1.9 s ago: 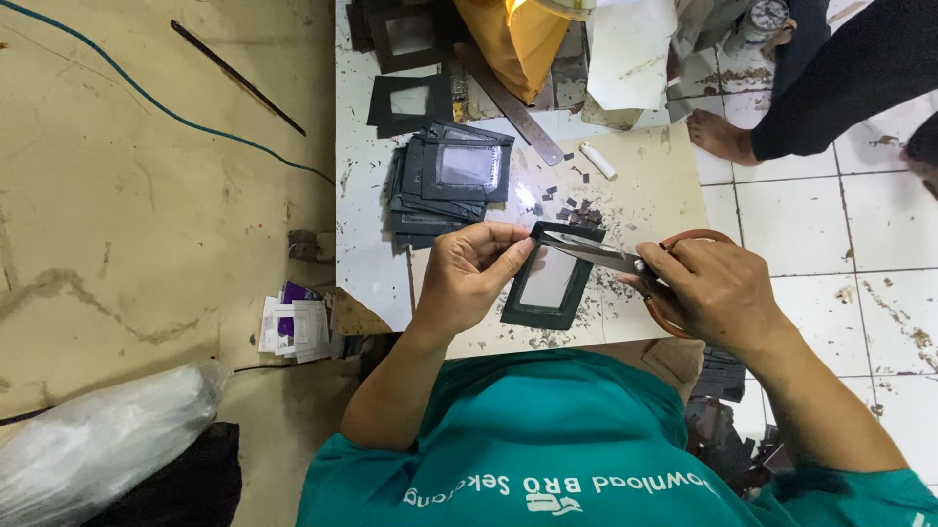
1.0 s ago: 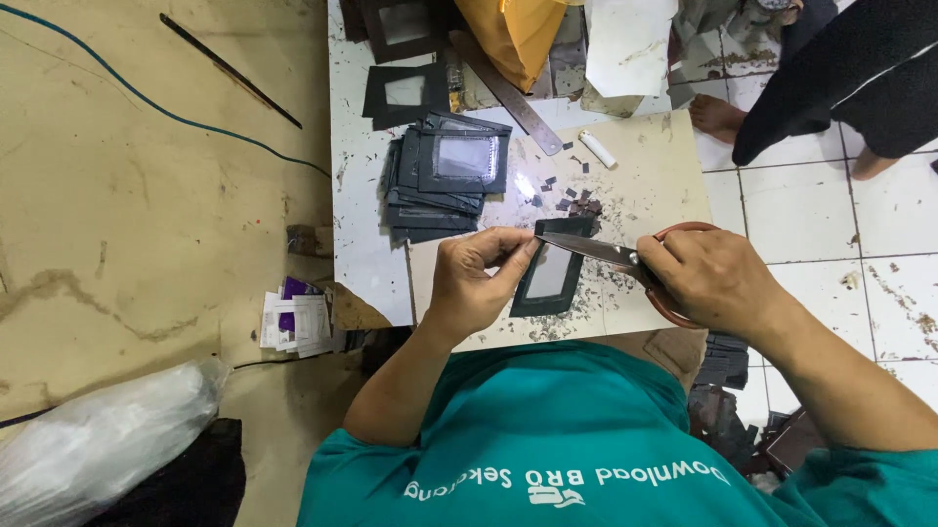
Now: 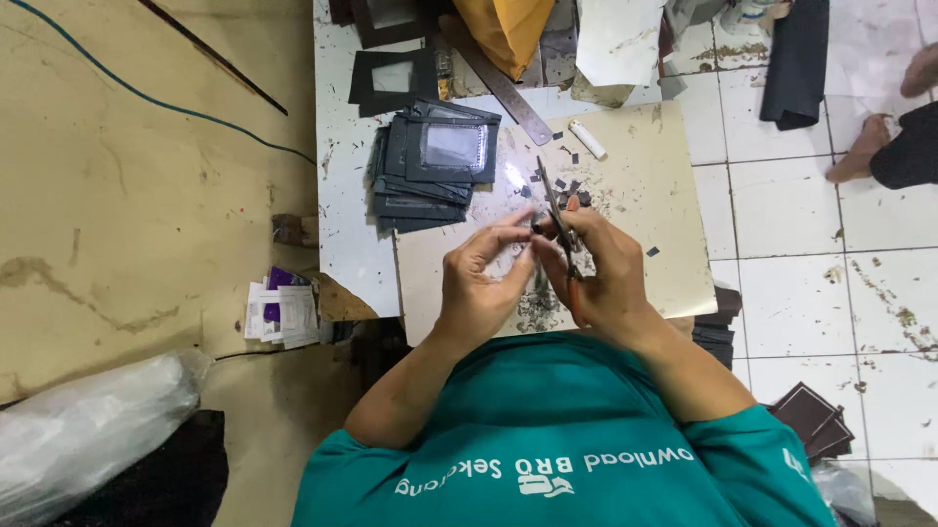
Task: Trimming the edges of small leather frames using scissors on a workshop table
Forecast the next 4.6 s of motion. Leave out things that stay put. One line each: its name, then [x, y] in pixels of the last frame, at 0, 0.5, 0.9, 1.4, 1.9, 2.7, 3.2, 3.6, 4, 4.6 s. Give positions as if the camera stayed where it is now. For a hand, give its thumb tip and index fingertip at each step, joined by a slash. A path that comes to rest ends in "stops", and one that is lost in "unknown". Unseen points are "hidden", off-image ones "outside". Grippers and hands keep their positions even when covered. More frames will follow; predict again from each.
large scissors with red-brown handles: [567, 249] [597, 238] [573, 304] [575, 311] [578, 313] [602, 238] [595, 229] [598, 232] [609, 222] [663, 212]
black leather frame with clear window: [538, 230] [527, 294] [523, 304] [520, 305] [524, 303] [472, 192] [393, 71] stops
black leather frame with clear window: [451, 146] [451, 146] [451, 146] [451, 146] [451, 146] [451, 146] [451, 146] [460, 149] [498, 210] [576, 260]
left hand: [534, 247]/[543, 235] [515, 254]/[532, 223] [506, 263]/[528, 225] [502, 264]/[523, 235] [506, 264]/[528, 239] [441, 149]/[444, 156] [398, 68]/[374, 47] [462, 150]/[447, 122] [500, 196]/[500, 192] [524, 241]/[533, 226]
right hand: [537, 241]/[542, 226] [546, 247]/[558, 237] [545, 317]/[546, 317] [546, 315]/[554, 318] [556, 313]/[555, 319] [586, 240]/[575, 250] [577, 237]/[569, 246] [583, 237]/[573, 244] [587, 232]/[579, 221] [607, 221]/[628, 208]

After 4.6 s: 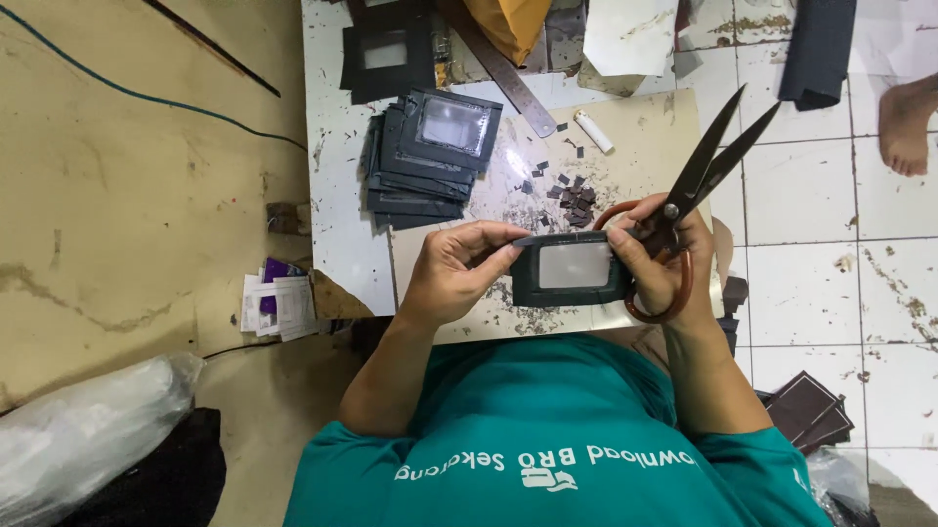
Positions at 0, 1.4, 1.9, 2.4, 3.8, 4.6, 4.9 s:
large scissors with red-brown handles: [667, 217] [689, 207] [558, 319] [553, 313] [589, 268] [574, 319] [575, 320]
black leather frame with clear window: [572, 268] [572, 264] [573, 241] [568, 241] [510, 316] stops
left hand: [518, 246]/[528, 230] [517, 241]/[523, 225] [512, 226]/[516, 212] [508, 223]/[516, 213] [514, 278]/[520, 253] stops
right hand: [607, 225]/[629, 210] [631, 207]/[657, 191] [586, 323]/[527, 333] [575, 312]/[526, 325] [556, 278]/[557, 260] [557, 321]/[545, 323] [557, 321]/[552, 325]

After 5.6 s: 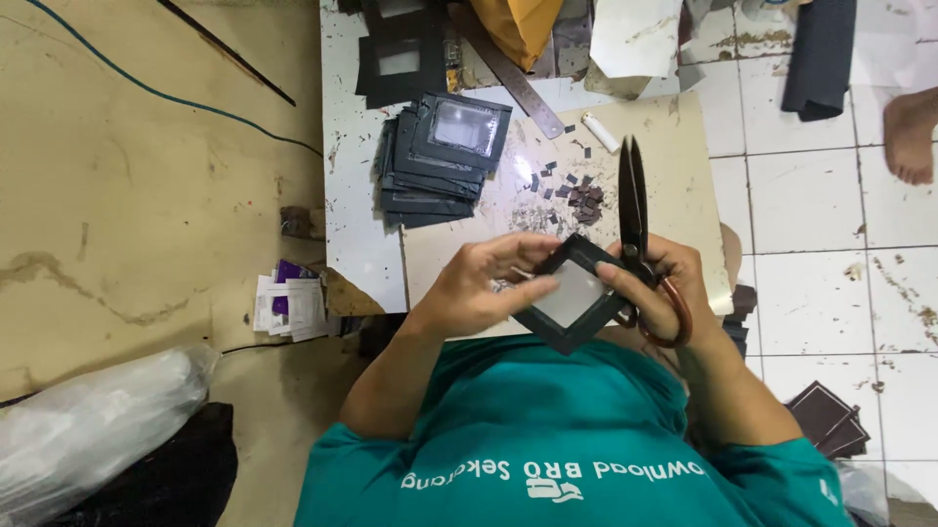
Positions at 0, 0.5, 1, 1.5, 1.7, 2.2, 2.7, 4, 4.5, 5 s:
large scissors with red-brown handles: [635, 258] [671, 272] [664, 270] [659, 278] [661, 274] [586, 250] [614, 261] [582, 306] [578, 311] [589, 285]
black leather frame with clear window: [569, 293] [578, 281] [575, 278] [563, 273] [574, 274] [562, 253] [542, 299] [526, 292] [522, 295] [522, 282]
left hand: [556, 284]/[564, 243] [560, 256]/[565, 243] [565, 260]/[568, 254] [558, 257]/[561, 256] [555, 253]/[556, 247] [549, 264]/[552, 237] [544, 256]/[561, 232] [524, 252]/[543, 219] [517, 255]/[536, 226] [516, 242]/[533, 217]
right hand: [593, 267]/[602, 265] [651, 293]/[676, 258] [636, 284]/[682, 261] [667, 280]/[681, 273] [645, 300]/[661, 273] [560, 255]/[566, 242] [568, 265]/[575, 263] [554, 308]/[556, 313] [555, 309]/[555, 318] [566, 292]/[561, 296]

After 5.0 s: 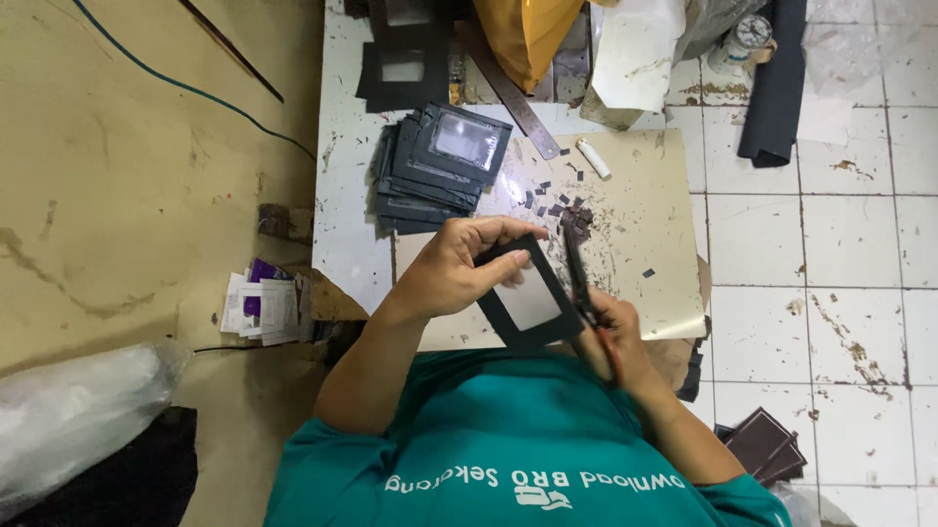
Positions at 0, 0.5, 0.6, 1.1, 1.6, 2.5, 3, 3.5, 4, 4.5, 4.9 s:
large scissors with red-brown handles: [585, 303] [605, 268] [603, 268] stops
black leather frame with clear window: [526, 296] [427, 110] [407, 71] stops
left hand: [524, 256]/[541, 233] [381, 87]/[384, 82] [359, 51]/[356, 47] [480, 106]/[480, 110] [545, 172]/[514, 191] [537, 163]/[509, 183] stops
right hand: [562, 309]/[557, 312] [586, 268]/[578, 273] stops

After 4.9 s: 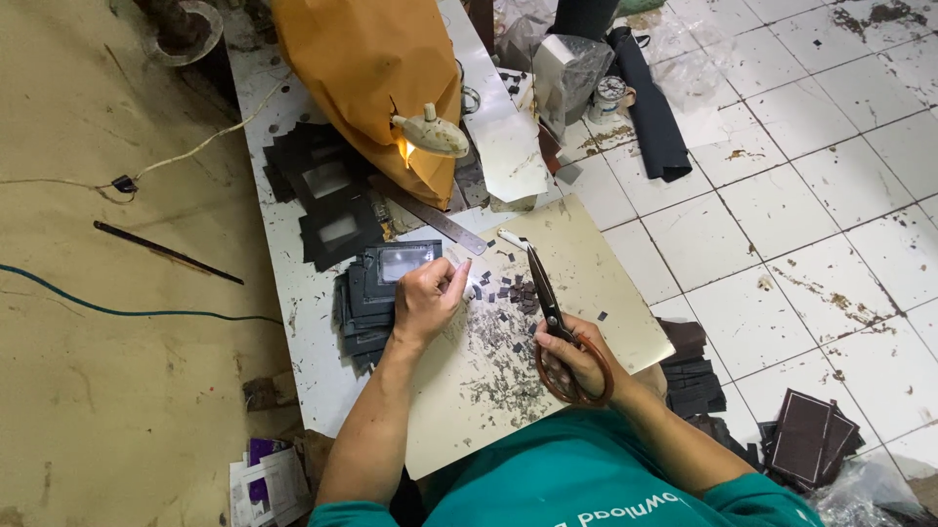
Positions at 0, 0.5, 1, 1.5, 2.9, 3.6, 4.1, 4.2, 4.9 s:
large scissors with red-brown handles: [554, 324] [554, 325] [555, 325] [555, 325] [575, 301] [632, 296] [544, 397] stops
black leather frame with clear window: [403, 265] [403, 265] [403, 265] [403, 265] [533, 375] [526, 345] [520, 343] [519, 339] [527, 327]
left hand: [469, 267]/[453, 289] [461, 264]/[447, 288] [464, 268]/[449, 288] [461, 267]/[448, 287] [514, 361]/[515, 344] [479, 343]/[479, 329] [466, 330]/[466, 317] [464, 329]/[462, 316] [474, 328]/[474, 314]
right hand: [540, 331]/[536, 336] [539, 332]/[535, 334] [540, 333]/[535, 337] [541, 332]/[537, 334] [539, 326]/[549, 308] [591, 301]/[599, 297] [554, 395]/[528, 421] [553, 393]/[523, 417] [547, 394]/[522, 418]

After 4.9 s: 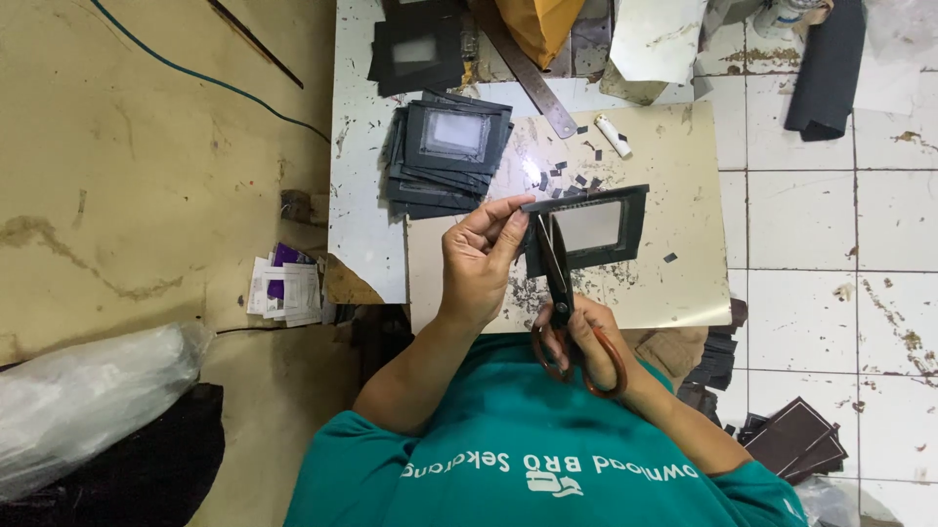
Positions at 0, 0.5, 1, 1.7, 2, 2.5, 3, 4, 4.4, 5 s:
large scissors with red-brown handles: [563, 312] [562, 308] [561, 296] [609, 218] [595, 271] [586, 304] [586, 313] [680, 248] [677, 251] [670, 255]
black leather frame with clear window: [586, 230] [594, 238] [569, 238] [530, 301] [525, 299] [523, 295] [522, 298] [599, 266] [595, 269] [591, 271]
left hand: [523, 211]/[529, 196] [530, 220]/[536, 207] [522, 218]/[533, 206] [543, 278]/[553, 231] [538, 268]/[551, 236] [533, 264]/[546, 231] [535, 269]/[546, 242] [533, 243]/[545, 228] [540, 240]/[549, 235] [534, 242]/[544, 239]
right hand: [572, 308]/[534, 320] [573, 303]/[533, 316] [584, 292]/[543, 323] [560, 244]/[579, 224] [564, 284]/[569, 271] [570, 306]/[567, 307] [567, 312]/[564, 319] [631, 259]/[651, 258] [621, 260]/[639, 258] [623, 262]/[641, 255]

